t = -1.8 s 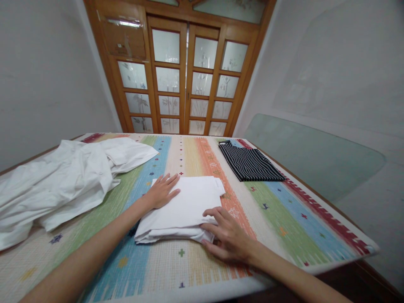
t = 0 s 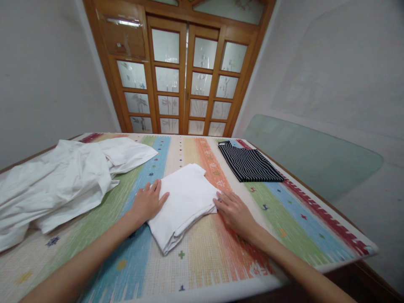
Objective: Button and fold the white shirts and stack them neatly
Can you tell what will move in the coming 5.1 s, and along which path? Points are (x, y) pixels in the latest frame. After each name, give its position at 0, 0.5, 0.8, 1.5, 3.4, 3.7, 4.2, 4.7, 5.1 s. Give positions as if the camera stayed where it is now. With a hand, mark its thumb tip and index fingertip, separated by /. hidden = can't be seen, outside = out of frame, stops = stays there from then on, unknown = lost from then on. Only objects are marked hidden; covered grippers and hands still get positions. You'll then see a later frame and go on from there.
folded white shirt: (181, 203) (180, 214) (179, 214) (186, 213) (192, 197) (196, 192) (230, 167) (250, 159) (251, 160)
left hand: (168, 194)/(163, 183) (170, 205)/(159, 212) (169, 205)/(170, 192) (152, 202)/(151, 195) (177, 194)/(171, 185) (182, 192)/(174, 177) (215, 168)/(208, 153) (237, 161)/(229, 151) (241, 168)/(238, 160)
right hand: (221, 208)/(211, 202) (195, 232)/(191, 206) (195, 239)/(194, 206) (219, 207)/(217, 194) (215, 201)/(211, 197) (215, 191)/(211, 183) (245, 168)/(242, 162) (266, 165)/(268, 162) (267, 167)/(270, 167)

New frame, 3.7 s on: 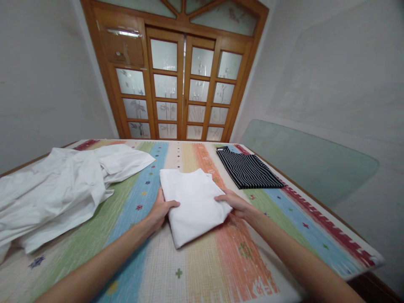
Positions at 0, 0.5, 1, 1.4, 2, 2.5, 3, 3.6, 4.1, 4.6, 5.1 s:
folded white shirt: (194, 202) (229, 174) (248, 165) (249, 166) stops
white button-up shirt: (62, 186) (62, 186) (62, 186) (62, 186) (62, 186) (62, 186) (55, 190) (52, 191) (60, 191) (85, 195) (97, 204)
left hand: (180, 202)/(171, 186) (214, 176)/(206, 160) (235, 167)/(227, 157) (240, 174)/(237, 166) (217, 185)/(216, 178) (157, 175)/(157, 168) (97, 168)/(83, 167) (84, 171)/(72, 173) (148, 164)/(145, 170) (179, 199)/(182, 199) (204, 249)/(210, 242)
right hand: (214, 201)/(210, 192) (244, 175)/(240, 169) (264, 171)/(266, 167) (266, 173)/(268, 172) (264, 174)/(264, 168) (205, 175)/(203, 172) (202, 179)/(198, 175) (202, 179)/(198, 175) (202, 179)/(198, 176) (200, 180)/(196, 178) (169, 191)/(171, 182)

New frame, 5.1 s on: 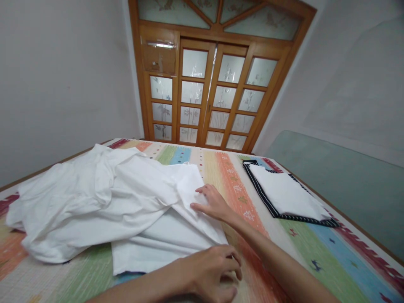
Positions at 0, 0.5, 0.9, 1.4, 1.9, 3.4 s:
white button-up shirt: (123, 206) (125, 210) (131, 208) (131, 195) (128, 199) (151, 190)
left hand: (234, 295)/(242, 287) outside outside (187, 217)/(189, 216) (167, 201)/(169, 196) (172, 220)/(169, 224)
right hand: (192, 206)/(195, 195) (184, 229)/(191, 225) (232, 192)/(233, 193) (251, 169)/(245, 178) (194, 234)/(192, 223) (224, 205)/(216, 202)

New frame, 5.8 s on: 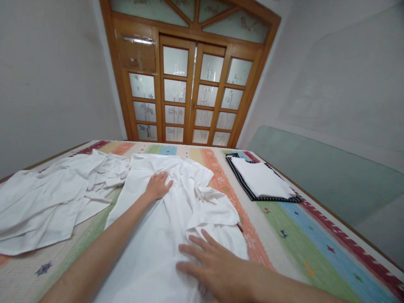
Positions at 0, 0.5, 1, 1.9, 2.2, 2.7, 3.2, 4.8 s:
white button-up shirt: (174, 215) (184, 198) (174, 202) (176, 197) (173, 202) (176, 204) (193, 208) (183, 218)
left hand: (171, 182)/(169, 175) (170, 180)/(162, 179) (199, 219)/(183, 221) (167, 185)/(160, 190) (164, 191)/(158, 197) (163, 192)/(160, 192) (146, 182)/(138, 189) (136, 182)/(127, 173)
right hand: (197, 301)/(173, 268) (217, 211)/(199, 199) (199, 183)/(193, 183) (229, 206)/(232, 211) (242, 142)/(242, 142) (197, 191)/(196, 185) (262, 202)/(252, 192) (177, 180)/(180, 173)

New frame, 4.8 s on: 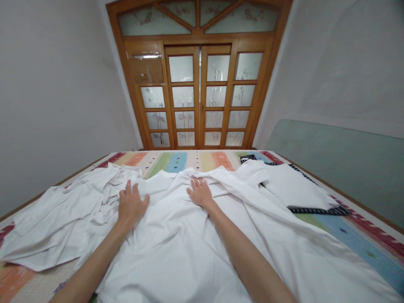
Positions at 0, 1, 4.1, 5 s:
right hand: (187, 189)/(191, 181) (182, 184)/(185, 176) (192, 173)/(188, 177) (190, 178)/(188, 174)

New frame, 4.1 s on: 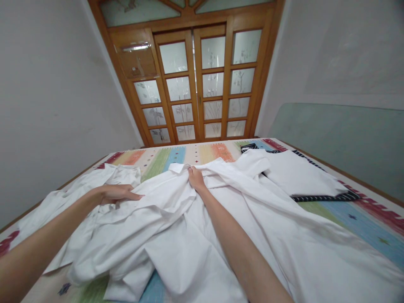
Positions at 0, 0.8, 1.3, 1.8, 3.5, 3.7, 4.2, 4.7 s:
white button-up shirt: (196, 226) (194, 223) (197, 222) (196, 221) (204, 223) stops
white button-up shirt: (69, 205) (69, 205) (69, 205) (69, 205) (69, 205) (38, 229) (34, 236) (29, 237)
right hand: (190, 168)/(187, 172) (189, 173)/(186, 170) (190, 171)/(187, 167) (190, 171)/(187, 168) (198, 187)/(197, 180) stops

